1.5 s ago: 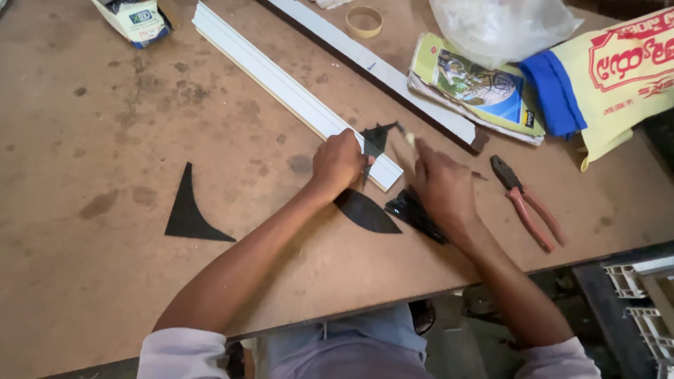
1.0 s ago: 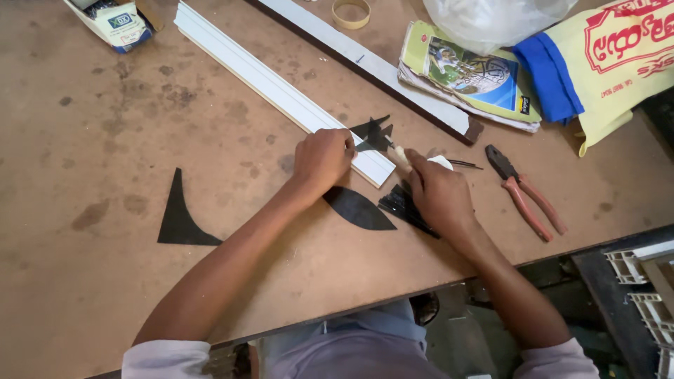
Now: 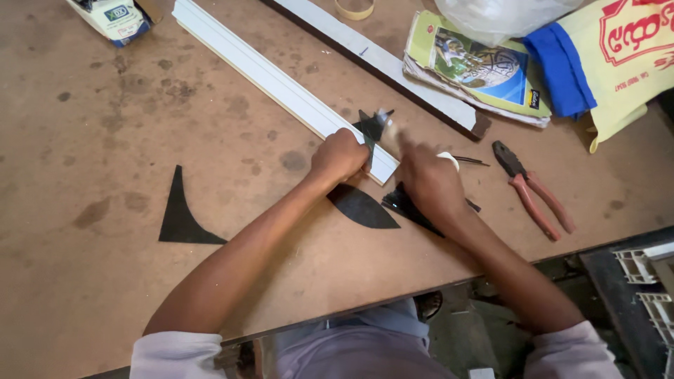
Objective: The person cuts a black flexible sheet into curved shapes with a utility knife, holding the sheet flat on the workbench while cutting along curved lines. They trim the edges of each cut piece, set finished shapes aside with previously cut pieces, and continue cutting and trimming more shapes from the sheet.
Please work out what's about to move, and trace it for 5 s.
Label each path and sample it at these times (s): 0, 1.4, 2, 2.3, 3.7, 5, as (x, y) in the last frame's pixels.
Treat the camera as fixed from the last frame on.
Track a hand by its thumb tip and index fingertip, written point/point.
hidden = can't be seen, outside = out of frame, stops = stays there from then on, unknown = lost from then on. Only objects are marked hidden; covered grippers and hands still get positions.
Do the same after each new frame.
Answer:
utility knife with taped handle: (393, 133) (394, 152) (431, 171) (413, 203) (325, 238) (392, 264)
large curved triangular black sheet piece: (181, 219) (181, 219) (181, 219) (211, 233) (283, 250) (283, 251)
left hand: (363, 153)/(363, 169) (365, 151)/(363, 164) (367, 118)/(345, 137) (220, 187)/(199, 184) (286, 265)/(252, 249) (282, 264)/(251, 255)
right hand: (408, 157)/(405, 131) (404, 162)/(403, 136) (433, 190)/(435, 166) (421, 221)/(423, 195) (340, 246)/(335, 231) (403, 278)/(395, 258)

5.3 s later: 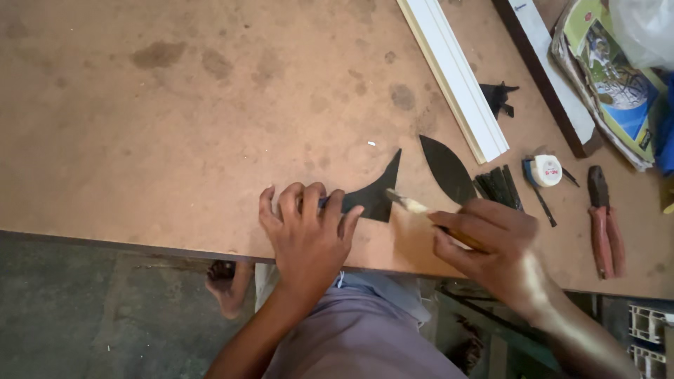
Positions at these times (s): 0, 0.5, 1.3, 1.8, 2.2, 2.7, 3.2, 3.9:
utility knife with taped handle: (423, 212) (400, 206) (394, 223) (380, 222) (385, 232) (591, 275) (524, 235) (532, 153)
large curved triangular black sheet piece: (374, 198) (373, 197) (376, 192) (377, 190) (376, 191) (376, 191) (411, 163) (471, 117)
left hand: (357, 211)/(336, 195) (362, 218)/(339, 197) (345, 227)/(339, 209) (349, 223)/(341, 209) (349, 223)/(340, 208) (364, 222)/(352, 198) (399, 153)/(402, 142) (464, 96)/(467, 92)
right hand: (440, 234)/(441, 217) (416, 230)/(415, 216) (413, 253)/(413, 231) (397, 251)/(394, 232) (403, 265)/(404, 245) (621, 280)/(589, 269) (522, 268)/(508, 240) (532, 172)/(547, 159)

